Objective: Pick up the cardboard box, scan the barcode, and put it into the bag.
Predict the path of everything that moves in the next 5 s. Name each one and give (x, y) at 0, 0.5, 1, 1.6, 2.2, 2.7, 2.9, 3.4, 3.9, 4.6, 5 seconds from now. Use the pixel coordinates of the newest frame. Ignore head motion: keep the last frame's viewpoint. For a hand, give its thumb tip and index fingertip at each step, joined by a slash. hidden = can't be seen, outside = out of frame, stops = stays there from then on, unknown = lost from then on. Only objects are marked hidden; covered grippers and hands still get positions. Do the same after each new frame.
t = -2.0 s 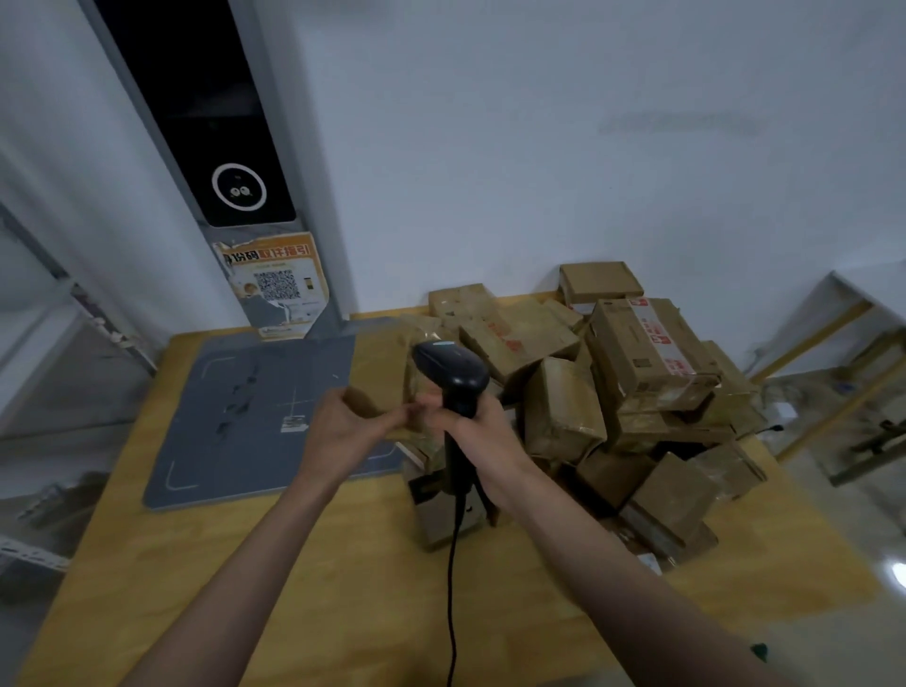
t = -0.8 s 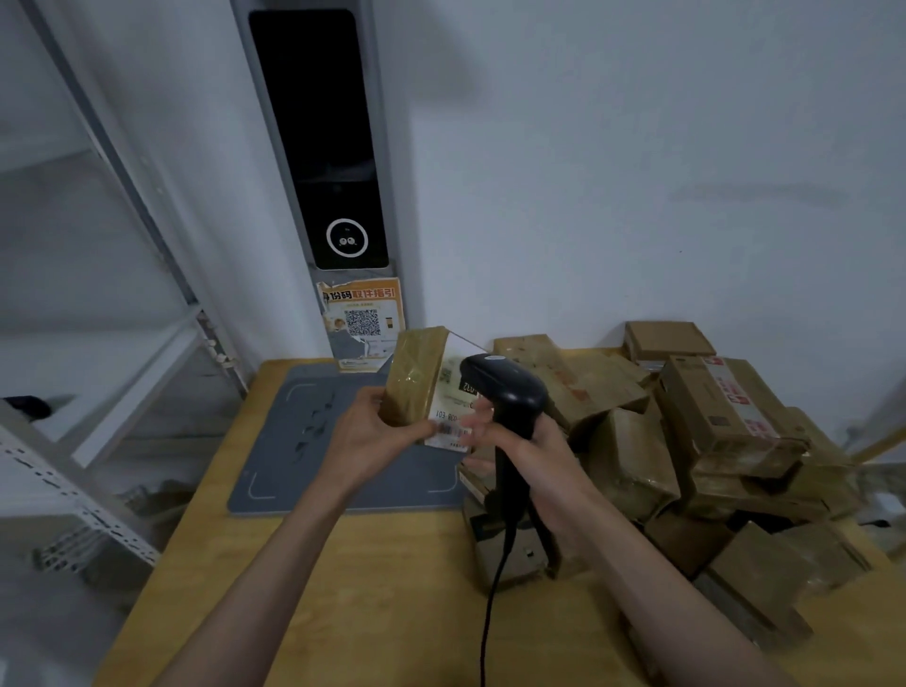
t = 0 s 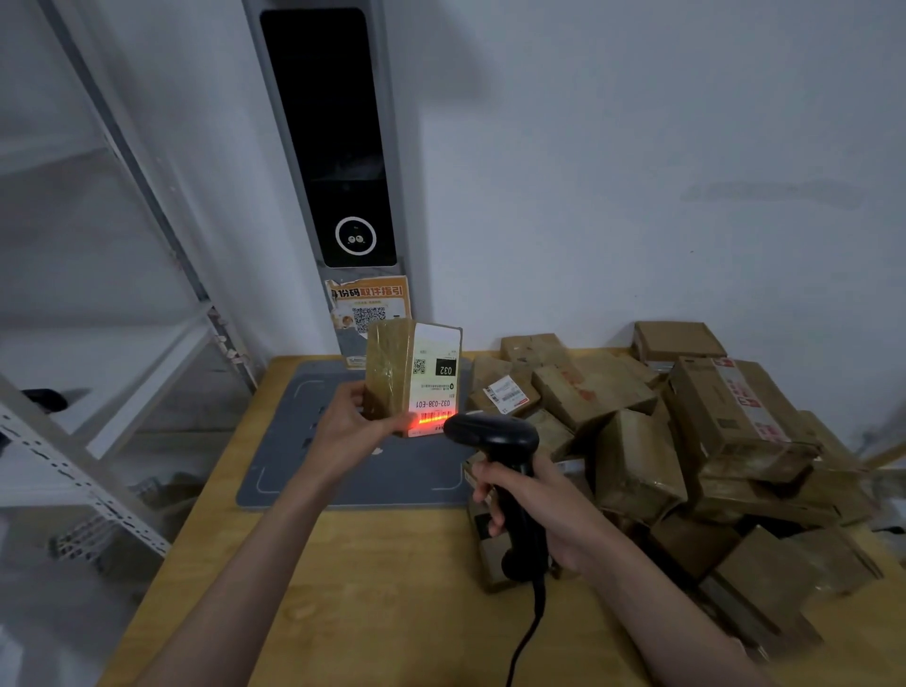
black handheld barcode scanner: (510, 476) (497, 491) (483, 548) outside outside hidden outside outside outside (825, 685) (740, 546)
taped cardboard box with large white label: (415, 377) (399, 385) (383, 417) (556, 592) outside outside outside hidden hidden hidden hidden
left hand: (422, 414)/(377, 384) (407, 424)/(364, 395) (384, 459)/(362, 436) (548, 646)/(530, 588) outside outside outside outside outside (666, 659)/(647, 601) (617, 540)/(606, 512)
right hand: (471, 468)/(469, 469) (455, 484)/(456, 483) (439, 537)/(442, 537) outside/(608, 672) outside outside outside outside outside (779, 676)/(776, 660) (707, 539)/(707, 531)

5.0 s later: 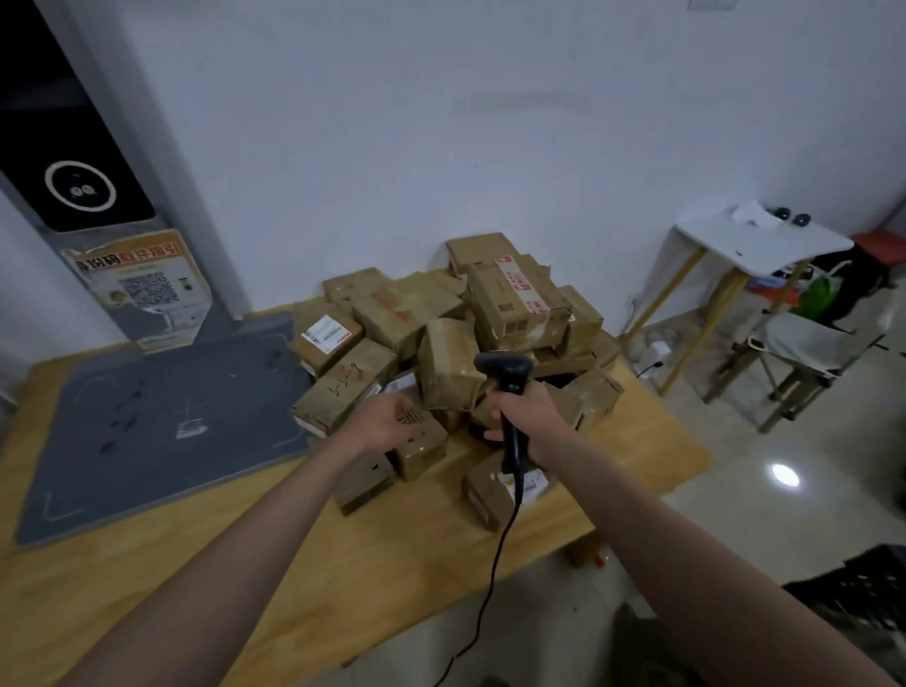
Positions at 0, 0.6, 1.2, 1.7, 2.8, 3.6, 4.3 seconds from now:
black handheld barcode scanner: (510, 397) (482, 356) (472, 373) (426, 501) (419, 554) (386, 534) (378, 548)
small taped cardboard box with black-and-white label: (450, 364) (446, 349) (424, 363) (372, 499) (362, 560) (360, 563) (355, 575)
left hand: (420, 426)/(413, 407) (448, 354)/(422, 346) (429, 376)/(406, 363) (371, 524)/(338, 504) (337, 590)/(322, 564) (332, 596)/(303, 559) (351, 646)/(294, 557)
right hand: (485, 400)/(489, 394) (462, 361)/(460, 358) (451, 380)/(448, 373) (400, 517)/(398, 512) (397, 572)/(392, 557) (405, 559)/(395, 547) (404, 572)/(392, 559)

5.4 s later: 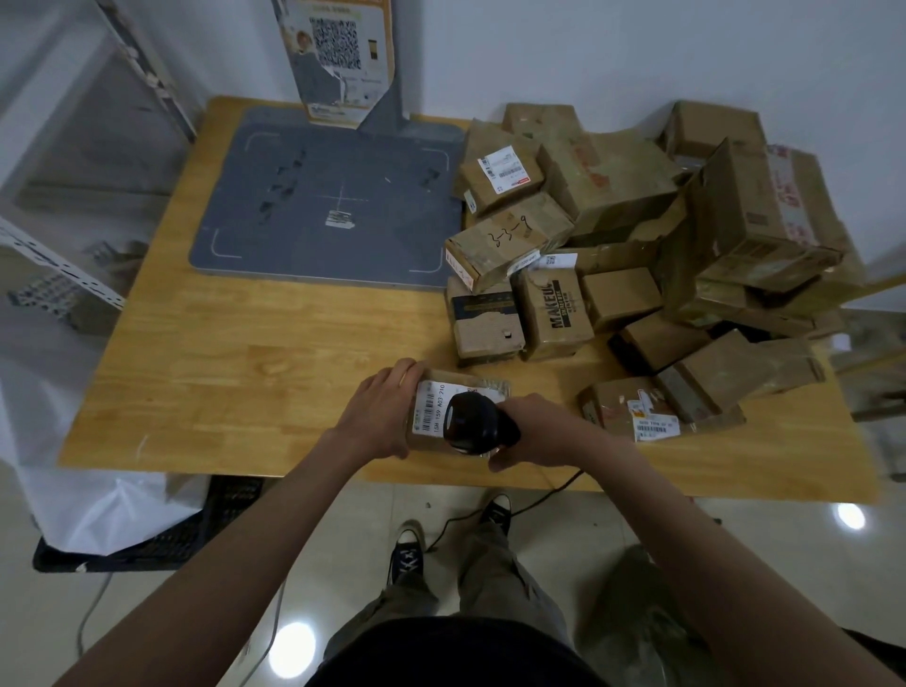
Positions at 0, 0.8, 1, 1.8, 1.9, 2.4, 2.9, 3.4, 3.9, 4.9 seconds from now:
black handheld barcode scanner: (481, 426) (523, 430) (577, 474) outside outside outside outside (781, 466) (616, 330) (578, 263)
small taped cardboard box with black-and-white label: (453, 411) (467, 416) (516, 441) outside outside hidden hidden hidden hidden hidden
long cardboard box with handwritten numbers: (508, 241) (508, 241) (508, 241) (508, 241) (508, 241) (508, 241) (508, 241) (508, 241) (508, 241) (524, 229)
left hand: (410, 457)/(423, 361) (450, 440)/(435, 391) (498, 467)/(495, 408) outside outside outside (757, 594)/(784, 533) (590, 414)/(602, 360) (473, 338)/(475, 298) (503, 276)/(489, 214)
right hand: (490, 467)/(483, 435) (505, 451)/(502, 437) (554, 492)/(554, 473) outside outside outside outside (756, 472)/(750, 466) (598, 340)/(596, 344) (565, 273)/(563, 274)

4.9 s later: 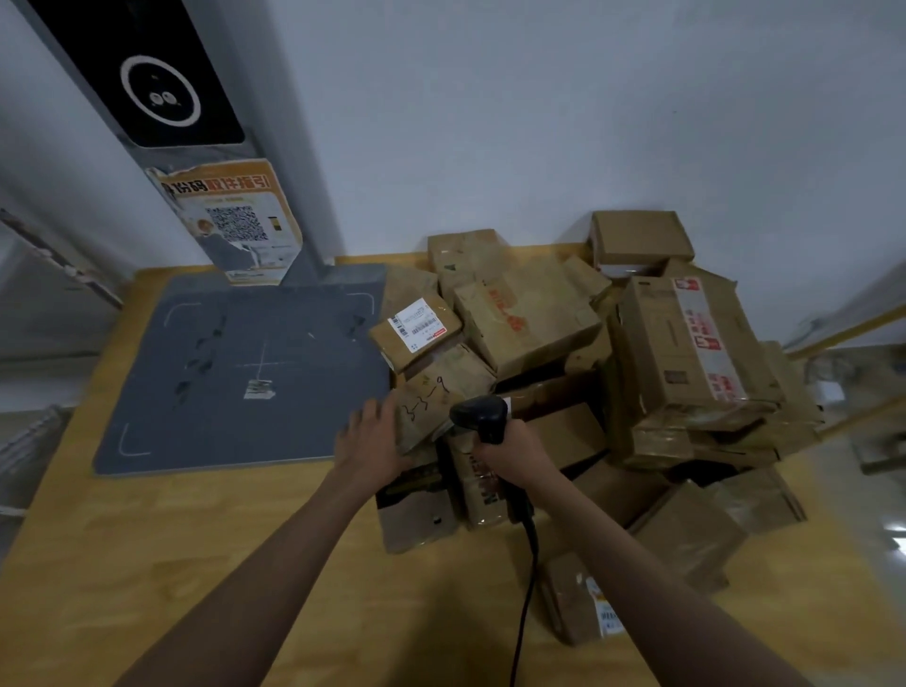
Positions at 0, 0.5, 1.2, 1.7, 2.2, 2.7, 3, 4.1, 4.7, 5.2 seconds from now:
black handheld barcode scanner: (494, 439) (470, 480) (428, 509) (445, 505) (437, 492) (433, 501) (439, 502) (507, 526) outside outside
long cardboard box with handwritten numbers: (436, 398) (419, 436) (384, 457) (376, 459) (387, 462) (395, 457) (397, 458) (400, 552) outside outside
left hand: (418, 457)/(396, 388) (418, 497)/(394, 433) (400, 524)/(371, 459) (362, 524)/(342, 460) (352, 525)/(349, 456) (353, 519)/(357, 455) (353, 520)/(356, 455) (342, 602)/(351, 524) outside outside
right hand: (480, 454)/(480, 453) (451, 496)/(449, 489) (397, 516)/(398, 498) (414, 512)/(411, 506) (427, 517)/(429, 515) (411, 526)/(412, 509) (414, 527)/(417, 508) (478, 539)/(483, 531) outside outside

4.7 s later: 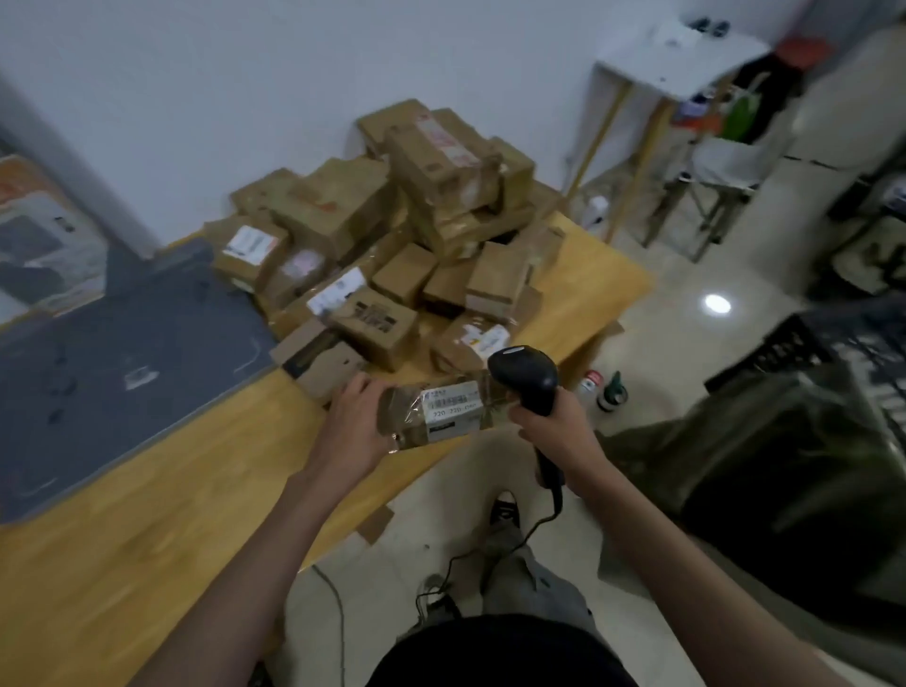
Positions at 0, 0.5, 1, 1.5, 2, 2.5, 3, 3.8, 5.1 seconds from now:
black handheld barcode scanner: (535, 399) (803, 505) outside (762, 386) (522, 301) (356, 270) (279, 216) (301, 231) (224, 314)
long cardboard box with handwritten numbers: (443, 411) (708, 452) (830, 516) hidden hidden hidden hidden hidden hidden
small cardboard box with red-and-white label: (251, 252) (251, 252) (251, 252) (251, 252) (251, 252) (251, 252) (251, 252) (250, 247) (160, 315)
left hand: (407, 439)/(402, 386) (640, 432)/(668, 397) (764, 484)/(810, 461) (639, 391)/(647, 351) (408, 368)/(405, 318) (260, 351)/(252, 309) (224, 301)/(212, 271) (269, 265)/(222, 252) (166, 367)/(105, 315)
right hand: (514, 415)/(521, 410) (768, 500)/(770, 496) (880, 539)/(883, 549) (743, 395)/(736, 394) (508, 319)/(505, 320) (349, 291)/(355, 291) (270, 229)/(270, 224) (289, 237)/(291, 242) (202, 338)/(215, 336)

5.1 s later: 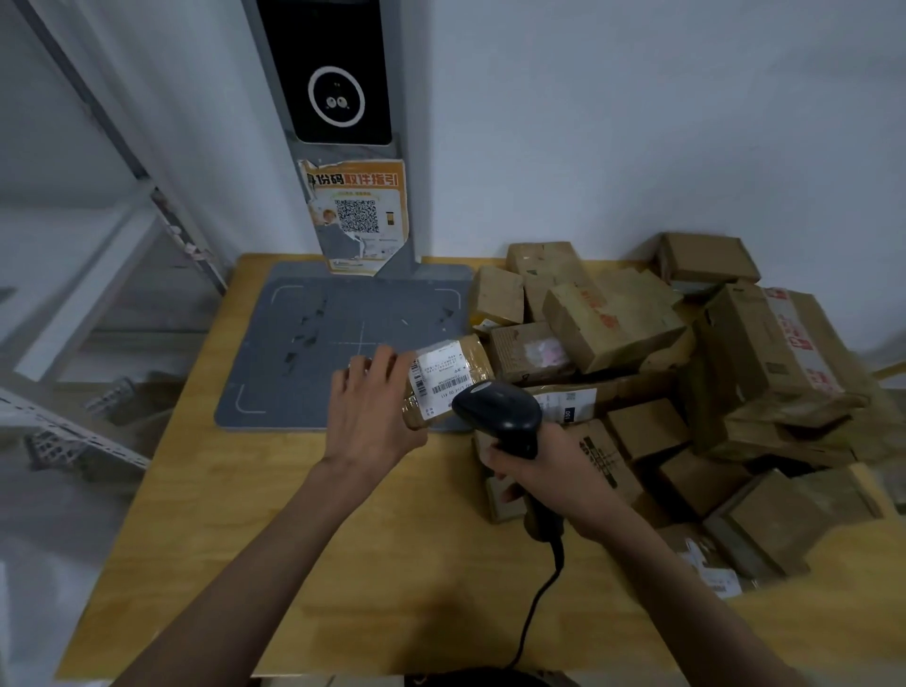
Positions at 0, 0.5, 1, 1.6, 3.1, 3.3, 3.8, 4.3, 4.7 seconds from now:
black handheld barcode scanner: (512, 439) (502, 454) (569, 448) outside outside outside outside outside (683, 589)
small cardboard box with red-and-white label: (444, 380) (437, 383) (467, 448) (683, 611) hidden hidden hidden hidden hidden
left hand: (423, 435)/(410, 361) (414, 438)/(402, 361) (436, 507)/(436, 413) (635, 658)/(654, 511) outside outside outside (641, 665)/(643, 582) (539, 596)/(536, 521)
right hand: (484, 454)/(489, 450) (471, 464)/(474, 468) (532, 452)/(534, 447) outside outside outside outside outside (664, 602)/(663, 598)

